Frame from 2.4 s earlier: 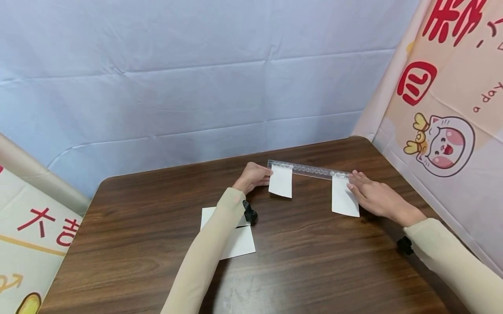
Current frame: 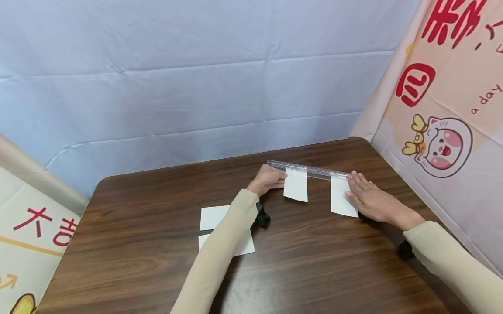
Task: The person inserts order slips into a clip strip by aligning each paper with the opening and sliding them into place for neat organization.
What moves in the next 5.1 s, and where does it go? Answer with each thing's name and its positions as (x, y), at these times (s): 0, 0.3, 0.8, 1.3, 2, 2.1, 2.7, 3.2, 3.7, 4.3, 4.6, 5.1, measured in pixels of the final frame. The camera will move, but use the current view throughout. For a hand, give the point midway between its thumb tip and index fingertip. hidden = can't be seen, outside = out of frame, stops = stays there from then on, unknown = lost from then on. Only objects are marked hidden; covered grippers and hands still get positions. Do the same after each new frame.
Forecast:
white paper slip: (296, 183) (298, 184) (303, 185) (309, 186) (313, 187) (313, 187) (318, 188) stops
left hand: (293, 176) (294, 176) (300, 177) (305, 178) (309, 179) (309, 179) (314, 180) (316, 179) (316, 179) (317, 180) (315, 178) (308, 176)

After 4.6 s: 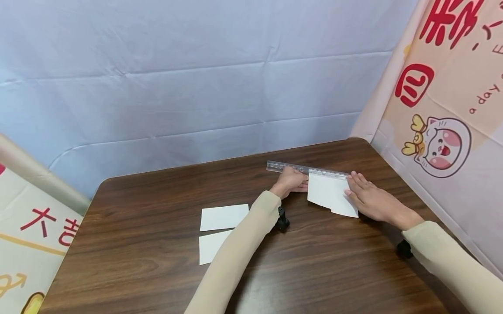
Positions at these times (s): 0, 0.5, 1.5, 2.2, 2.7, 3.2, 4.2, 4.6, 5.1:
left hand: (314, 179) (308, 176) (286, 185) (256, 203) (243, 209) stops

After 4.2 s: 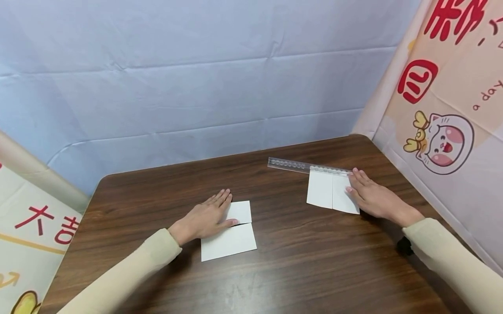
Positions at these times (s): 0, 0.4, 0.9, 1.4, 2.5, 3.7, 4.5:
white paper slip: (230, 214) (230, 214) (230, 214) (230, 211) (234, 201) (251, 181) (251, 171)

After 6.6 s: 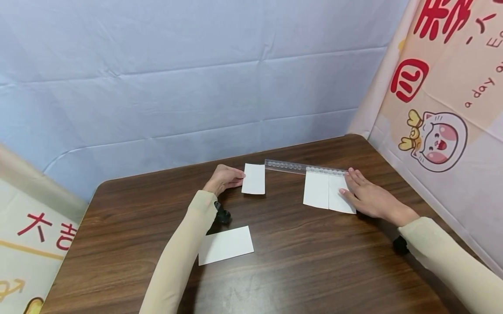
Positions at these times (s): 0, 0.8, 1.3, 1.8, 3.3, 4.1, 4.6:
white paper slip: (254, 179) (257, 178) (261, 178) (265, 178) (273, 178) (279, 179) (282, 180)
left hand: (251, 174) (255, 173) (258, 173) (261, 173) (270, 173) (276, 173) (279, 173)

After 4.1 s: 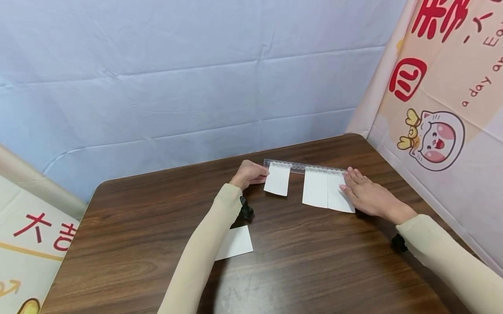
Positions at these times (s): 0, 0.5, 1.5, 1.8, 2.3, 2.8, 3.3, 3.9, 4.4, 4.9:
white paper slip: (277, 178) (281, 179) (287, 180) (291, 181) stops
left hand: (275, 172) (278, 172) (284, 174) (287, 174) (290, 174) (292, 175) (288, 175) (285, 173) (270, 191) (255, 216)

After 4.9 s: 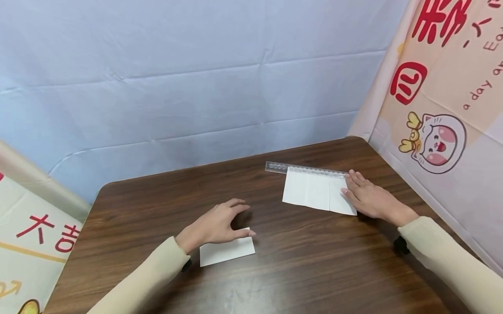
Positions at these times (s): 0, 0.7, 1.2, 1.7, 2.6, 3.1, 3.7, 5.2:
white paper slip: (227, 248) (227, 248) (227, 248) (227, 248) (227, 248) (234, 243) (241, 243) (246, 196)
left hand: (258, 219) (242, 234) (243, 235) (244, 236) (244, 238) (243, 238) (243, 227) (243, 187)

